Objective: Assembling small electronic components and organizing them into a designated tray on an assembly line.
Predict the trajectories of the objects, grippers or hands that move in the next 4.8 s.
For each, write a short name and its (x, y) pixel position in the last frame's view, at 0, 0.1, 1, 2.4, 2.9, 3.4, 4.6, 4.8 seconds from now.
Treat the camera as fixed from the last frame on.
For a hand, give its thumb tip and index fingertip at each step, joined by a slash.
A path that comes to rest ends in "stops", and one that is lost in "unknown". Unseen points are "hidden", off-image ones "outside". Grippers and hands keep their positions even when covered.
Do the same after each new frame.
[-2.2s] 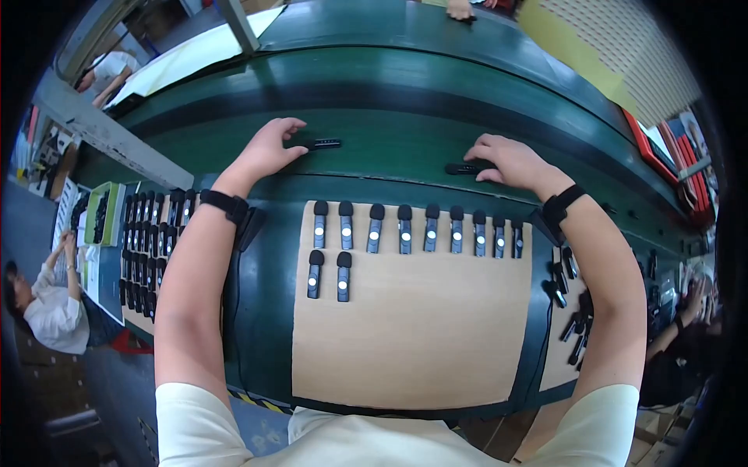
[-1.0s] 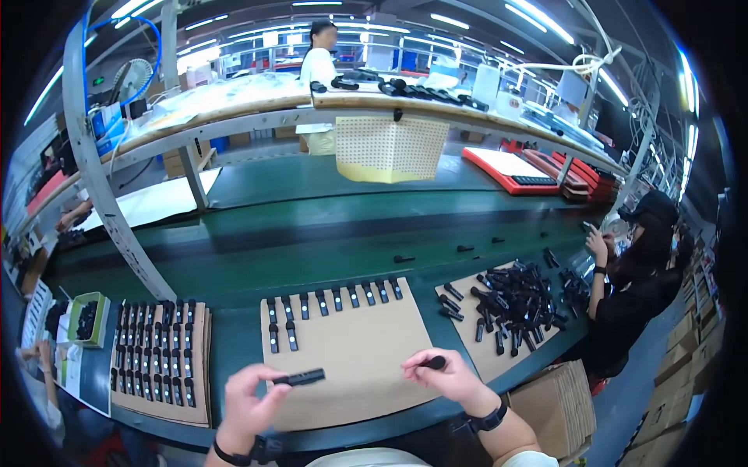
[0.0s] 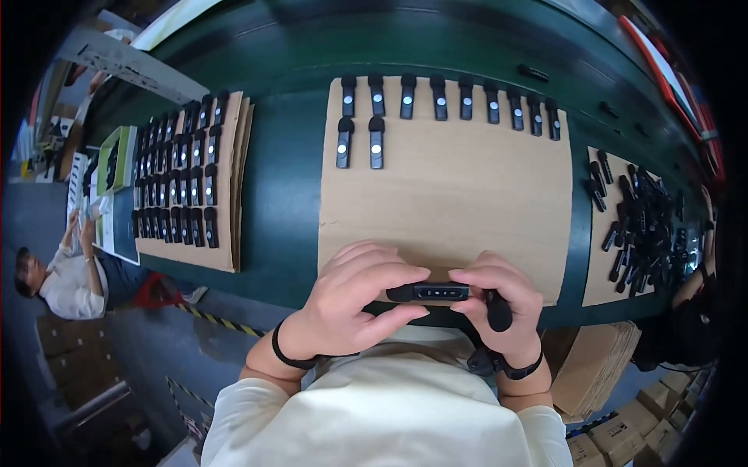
small black clip-on microphone: (428, 292) (426, 294) (418, 284) (410, 146) stops
small black clip-on microphone: (497, 309) (494, 310) (469, 323) (396, 243) (415, 274) (426, 277) (427, 280) (428, 271)
left hand: (421, 308)/(416, 275) (420, 308)/(416, 276) (413, 294)/(418, 264) (385, 266)/(385, 229) (398, 286)/(399, 256) (408, 287)/(419, 261) (412, 285)/(416, 260) (412, 277)/(416, 252)
right hand: (446, 306)/(452, 277) (443, 308)/(450, 276) (437, 299)/(425, 267) (407, 249)/(396, 214) (422, 287)/(423, 258) (430, 284)/(438, 258) (429, 289)/(435, 272) (427, 282)/(432, 263)

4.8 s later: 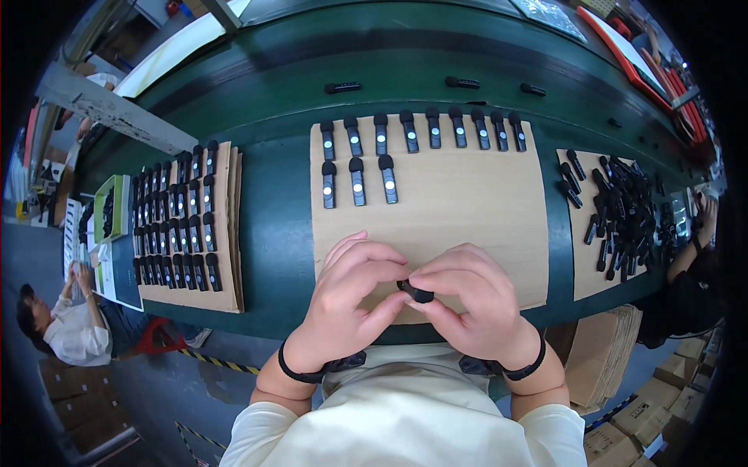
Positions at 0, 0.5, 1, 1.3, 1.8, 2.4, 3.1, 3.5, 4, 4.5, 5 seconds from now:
small black clip-on microphone: (415, 290) (429, 184) (418, 179) stops
small black clip-on microphone: (342, 86) (342, 86) (342, 86) (342, 86) (288, 89) (329, 53) (335, 43) (346, 268) (384, 325) (387, 326) (397, 332)
small black clip-on microphone: (462, 82) (462, 82) (462, 82) (462, 82) (462, 82) (462, 82) (381, 37) (398, 265) (440, 307) (429, 309) (438, 307)
small black clip-on microphone: (533, 89) (533, 89) (533, 89) (533, 89) (533, 89) (484, 67) (581, 225) (572, 229) stops
left hand: (403, 298)/(403, 275) (317, 224)/(309, 205) (278, 138)/(276, 132) (294, 98)/(291, 95) (289, 103)/(288, 86) (338, 76)/(332, 65) (324, 70)/(323, 66) (368, 280)/(373, 256) (418, 326)/(416, 291) (421, 323)/(420, 296) (426, 313)/(425, 292)
right hand: (416, 299)/(417, 282) (442, 205)/(435, 185) (431, 214)/(426, 194) (466, 196)/(460, 173) (517, 90)/(511, 73) (509, 91)/(507, 82) (584, 241)/(588, 230) (541, 278)/(548, 241) (446, 319)/(450, 292) (437, 318)/(441, 298) (435, 316)/(445, 290)

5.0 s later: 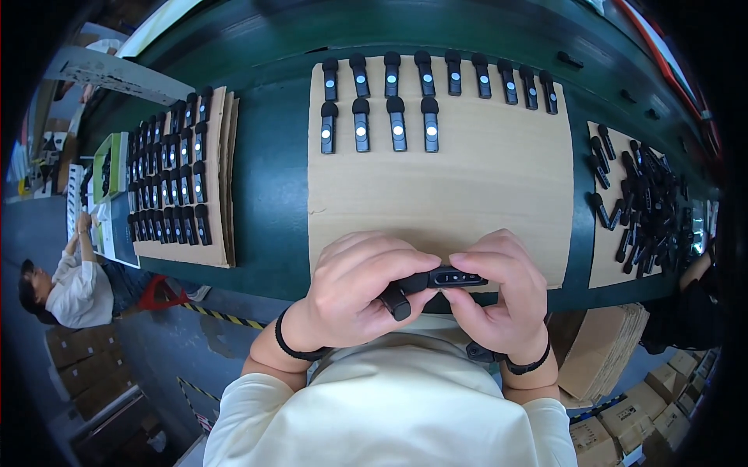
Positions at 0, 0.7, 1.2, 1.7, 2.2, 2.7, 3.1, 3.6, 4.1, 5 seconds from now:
small black clip-on microphone: (395, 301) (409, 275) (369, 231) (370, 245) (429, 263) (435, 275) (444, 277) (446, 271) (459, 221) (489, 125)
small black clip-on microphone: (446, 278) (457, 269) (463, 122) stops
left hand: (431, 282)/(432, 258) (435, 276)/(435, 248) (382, 245)/(385, 215) (386, 256)/(386, 221) (414, 281)/(419, 250) (422, 294)/(420, 259) (427, 287)/(435, 257) (436, 285)/(434, 250) (408, 257)/(405, 224) (267, 95)/(268, 88)
right hand: (441, 286)/(456, 258) (455, 283)/(476, 258) (480, 148)/(475, 127) (476, 156)/(471, 135) (437, 281)/(441, 256) (445, 290)/(467, 264) (451, 285)/(466, 258) (454, 281)/(469, 260) (472, 237)/(471, 214) (516, 160)/(514, 136)

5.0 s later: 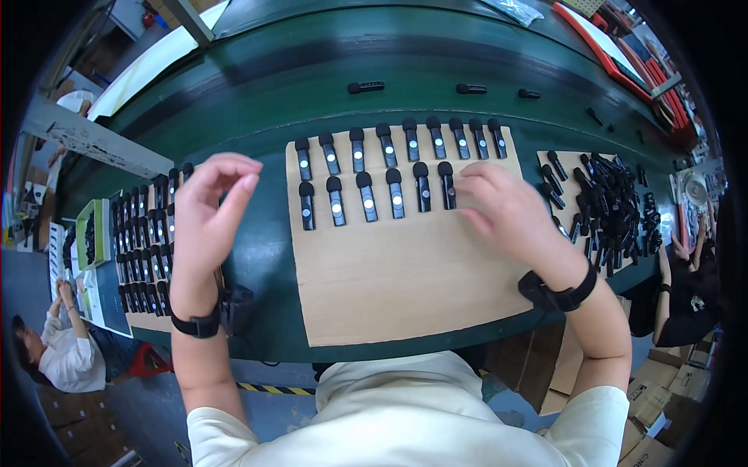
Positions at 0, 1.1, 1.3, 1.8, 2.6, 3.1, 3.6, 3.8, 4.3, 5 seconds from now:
small black clip-on microphone: (366, 86) (317, 91) (315, 121) (412, 324) (421, 333) (472, 219) (474, 191) (474, 183) stops
small black clip-on microphone: (471, 89) (491, 80) (554, 112) (505, 325) (484, 334) (515, 256) (495, 231) (498, 222) (431, 309) (426, 317)
left hand: (252, 181)/(252, 173) (310, 100)/(306, 91) (306, 136)/(302, 119) (391, 339)/(387, 314) (411, 342)/(413, 325) (375, 320)/(372, 301) unknown
right hand: (475, 209)/(470, 189) (504, 93)/(500, 80) (555, 134)/(544, 113) (469, 328)/(471, 288) (434, 340)/(437, 315) (491, 238)/(490, 219) (486, 218)/(488, 205) (488, 213)/(490, 199) (432, 316)/(429, 291) (430, 327)/(441, 304)

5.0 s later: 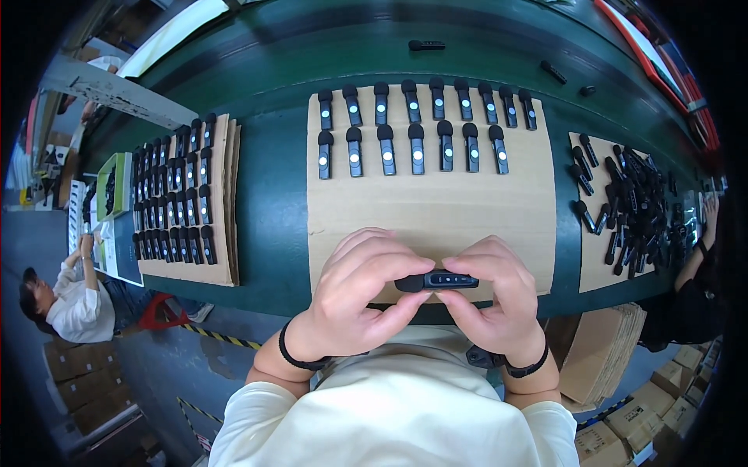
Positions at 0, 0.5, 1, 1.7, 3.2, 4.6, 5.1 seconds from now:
small black clip-on microphone: (436, 280) (438, 283) (449, 279) (527, 164) (517, 149) stops
small black clip-on microphone: (427, 44) (427, 44) (427, 44) (427, 44) (311, 59) (358, 247) (432, 287)
small black clip-on microphone: (553, 71) (553, 71) (553, 71) (553, 71) (465, 59) (584, 262) (586, 266)
small black clip-on microphone: (587, 90) (587, 90) (587, 90) (587, 90) (459, 44) (599, 250) (597, 254)
right hand: (438, 290)/(451, 263) (442, 288)/(452, 267) (456, 287)/(462, 268) (538, 193)/(537, 179) (484, 68)/(474, 58) (591, 281)/(600, 260) (461, 301)/(463, 266)

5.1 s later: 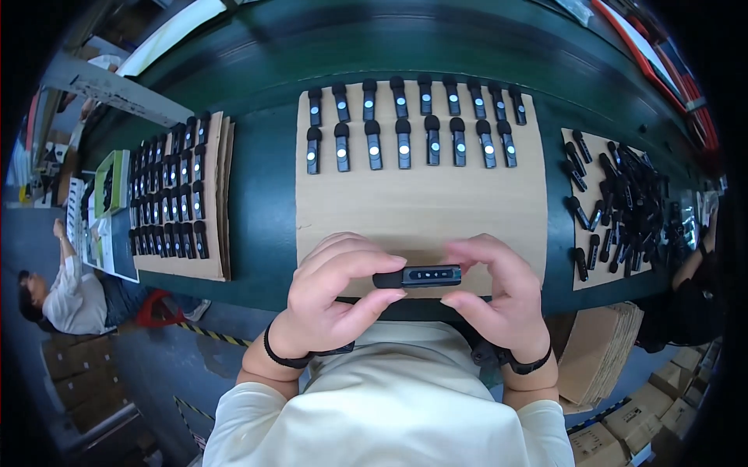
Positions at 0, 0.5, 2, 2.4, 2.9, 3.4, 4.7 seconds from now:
small black clip-on microphone: (417, 277) (415, 277) (543, 165) (533, 161) (528, 145) stops
small black clip-on microphone: (582, 146) (582, 146) (582, 146) (582, 146) (583, 144) (584, 142) (432, 277)
left hand: (403, 293)/(393, 259) (412, 294)/(407, 260) (388, 275)/(390, 252) (370, 272)/(369, 249) (370, 272)/(371, 253) (377, 278)/(379, 257) (429, 291)/(432, 262)
right hand: (447, 293)/(448, 256) (432, 290)/(440, 257) (548, 191)/(553, 173) (543, 190)/(544, 182) (569, 158)/(571, 145) (588, 160)/(594, 151) (446, 286)/(461, 258)

